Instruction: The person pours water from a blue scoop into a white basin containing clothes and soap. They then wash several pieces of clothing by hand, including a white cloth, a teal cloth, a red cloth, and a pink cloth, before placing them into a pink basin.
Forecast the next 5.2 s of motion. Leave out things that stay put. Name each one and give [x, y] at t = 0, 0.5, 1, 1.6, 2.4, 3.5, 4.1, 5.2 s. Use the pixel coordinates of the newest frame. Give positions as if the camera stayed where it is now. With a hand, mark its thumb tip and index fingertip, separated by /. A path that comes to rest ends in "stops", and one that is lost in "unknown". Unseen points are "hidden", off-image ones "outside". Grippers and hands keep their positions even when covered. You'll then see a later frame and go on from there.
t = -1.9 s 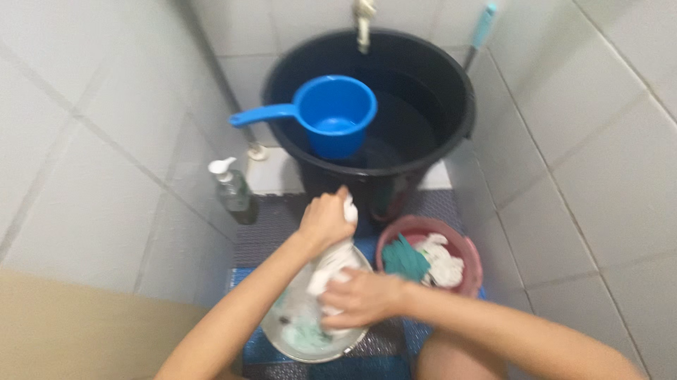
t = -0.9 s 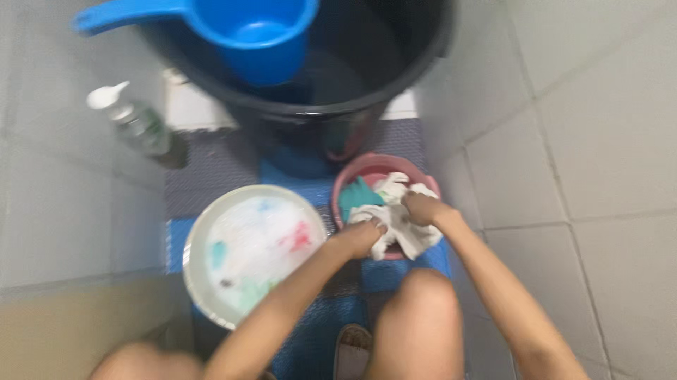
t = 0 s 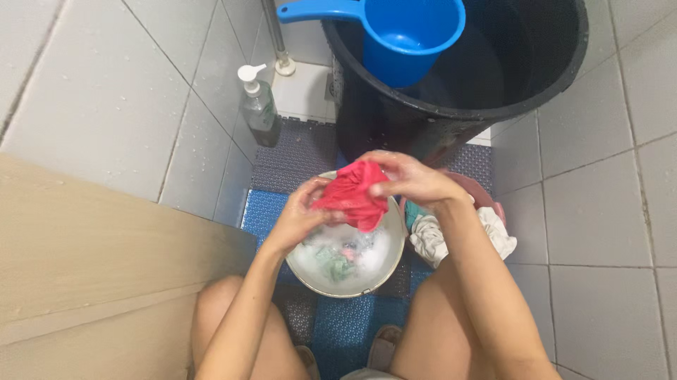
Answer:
red cloth: [354, 194] [346, 194] [340, 217] [329, 207] [322, 199] [311, 193] [306, 192] [345, 150]
left hand: [338, 217]/[336, 188] [302, 200]/[295, 202] [351, 210]/[348, 192] [338, 239]/[338, 238] [308, 180]/[309, 174] [320, 164]/[329, 157] [326, 238]/[326, 227] [329, 159]/[325, 132]
right hand: [369, 195]/[354, 174] [374, 185]/[375, 177] [352, 203]/[354, 203] [350, 235]/[344, 227] [325, 175]/[325, 168] [339, 185]/[325, 169] [334, 215]/[336, 213] [390, 97]/[384, 104]

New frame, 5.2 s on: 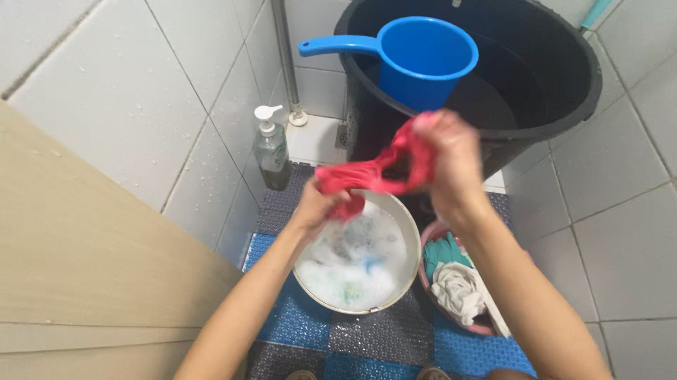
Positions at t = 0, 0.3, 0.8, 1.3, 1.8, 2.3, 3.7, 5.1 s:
red cloth: [376, 174] [355, 196] [375, 200] [466, 251] [483, 251] stops
light blue cloth: hidden hidden hidden hidden [357, 227] [351, 229] [350, 243] [315, 176]
left hand: [355, 192]/[350, 168] [378, 194]/[371, 183] [365, 174]/[371, 182] [463, 267]/[458, 241] [341, 232]/[337, 228] [348, 220]/[349, 194] [341, 264]/[345, 255] [271, 152]/[301, 139]
right hand: [417, 123]/[412, 131] [361, 182]/[342, 186] [377, 194]/[366, 192] [463, 250]/[485, 236] [368, 234]/[361, 218] [357, 209]/[349, 209] [360, 261]/[358, 258] [346, 213]/[341, 217]

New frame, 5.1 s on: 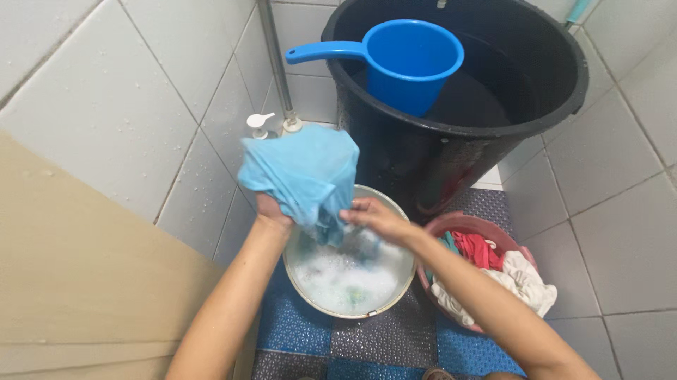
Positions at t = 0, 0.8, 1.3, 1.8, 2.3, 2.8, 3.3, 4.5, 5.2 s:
light blue cloth: [305, 177] [354, 236] [369, 175] [351, 192] [347, 231] [493, 225] [500, 264] stops
light teal cloth: hidden hidden hidden hidden hidden hidden hidden [310, 223] [328, 239]
left hand: [262, 155]/[292, 141] [337, 257]/[336, 248] [367, 223]/[364, 214] [347, 157]/[338, 143] [349, 175]/[346, 197] [473, 243]/[468, 209] [364, 217]/[366, 215] [330, 158]/[328, 162] [324, 167]/[336, 172]
right hand: [341, 214]/[336, 219] [364, 261]/[363, 260] [403, 130]/[400, 140] [372, 185]/[343, 188] [343, 213]/[331, 212] [503, 206]/[487, 216] [427, 230]/[422, 224] [339, 201]/[339, 192] [322, 184]/[320, 187]

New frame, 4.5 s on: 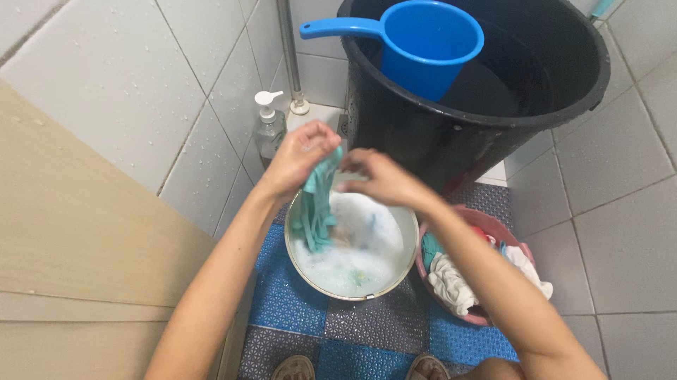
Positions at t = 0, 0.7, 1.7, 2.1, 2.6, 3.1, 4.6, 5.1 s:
light teal cloth: [317, 201] [333, 220] [352, 215] [370, 158] [362, 171] [362, 198] [511, 269] [511, 269]
left hand: [339, 139]/[336, 143] [329, 150]/[341, 156] [341, 201]/[344, 197] [316, 157]/[341, 159] [346, 191]/[354, 195] [387, 180]/[378, 181] [339, 218]/[341, 212] [348, 197]/[351, 193]
right hand: [344, 184]/[345, 175] [328, 167]/[325, 169] [349, 212]/[345, 208] [425, 96]/[409, 99] [380, 114]/[383, 121] [361, 173]/[342, 179] [377, 224]/[375, 219] [355, 220]/[341, 199]

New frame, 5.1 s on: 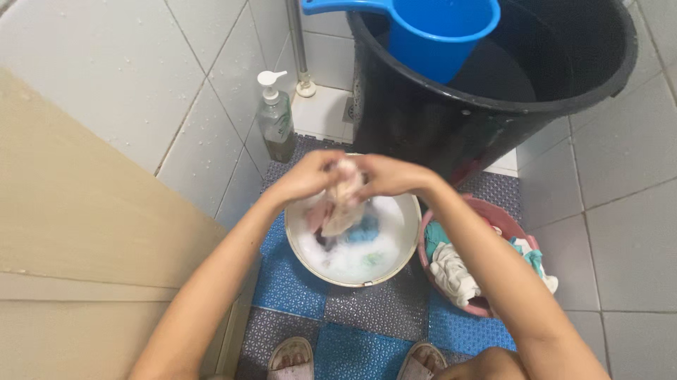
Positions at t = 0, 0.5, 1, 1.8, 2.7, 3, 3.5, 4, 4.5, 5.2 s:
beige cloth: [345, 198] [373, 188] [347, 204] [359, 192] [361, 200] [352, 184] [340, 172] [345, 181] [351, 173] [379, 209]
pink cloth: [317, 215] [332, 202] [319, 234] [319, 234] [319, 234] [319, 234] [319, 234] [319, 234] [319, 234] hidden
left hand: [349, 175]/[352, 171] [341, 170]/[337, 152] [354, 198]/[355, 164] [361, 173]/[372, 182] [363, 176]/[361, 171] [360, 178]/[361, 161] [332, 136]/[353, 145] [343, 167]/[362, 167] [334, 149]/[355, 151] [339, 218]/[350, 191]
right hand: [356, 199]/[342, 178] [382, 170]/[377, 161] [358, 199]/[346, 178] [357, 95]/[361, 123] [352, 139]/[347, 144] [354, 154]/[353, 163] [337, 157]/[333, 163] [377, 135]/[376, 134] [372, 145]/[368, 148] [355, 225]/[356, 224]

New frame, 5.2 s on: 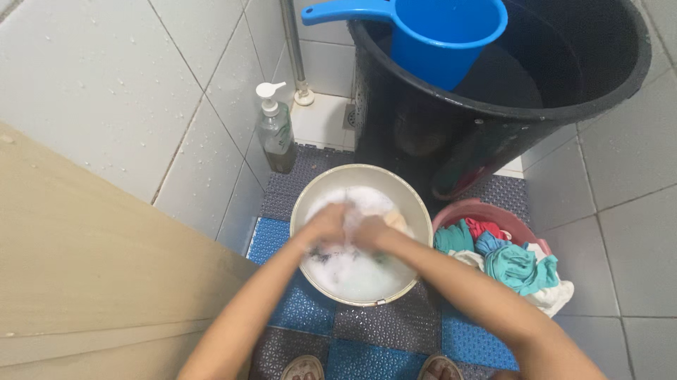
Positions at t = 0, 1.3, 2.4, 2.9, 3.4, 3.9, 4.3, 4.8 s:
beige cloth: [381, 224] [346, 204] [543, 268] stops
pink cloth: hidden hidden hidden [335, 221] [383, 179] [351, 211] [361, 189] [343, 181]
left hand: [341, 236]/[351, 207] [329, 174]/[335, 185] [402, 199]/[409, 195] [321, 202]/[332, 186] [347, 169]/[361, 161] [348, 153]/[384, 153] [327, 153]/[379, 172] [286, 124]/[347, 134]
right hand: [357, 241]/[358, 240] [342, 181]/[343, 184] [446, 205]/[450, 183] [349, 221]/[342, 218] [440, 116]/[418, 123] [407, 154]/[406, 149] [399, 153]/[385, 158] [386, 214]/[385, 214]

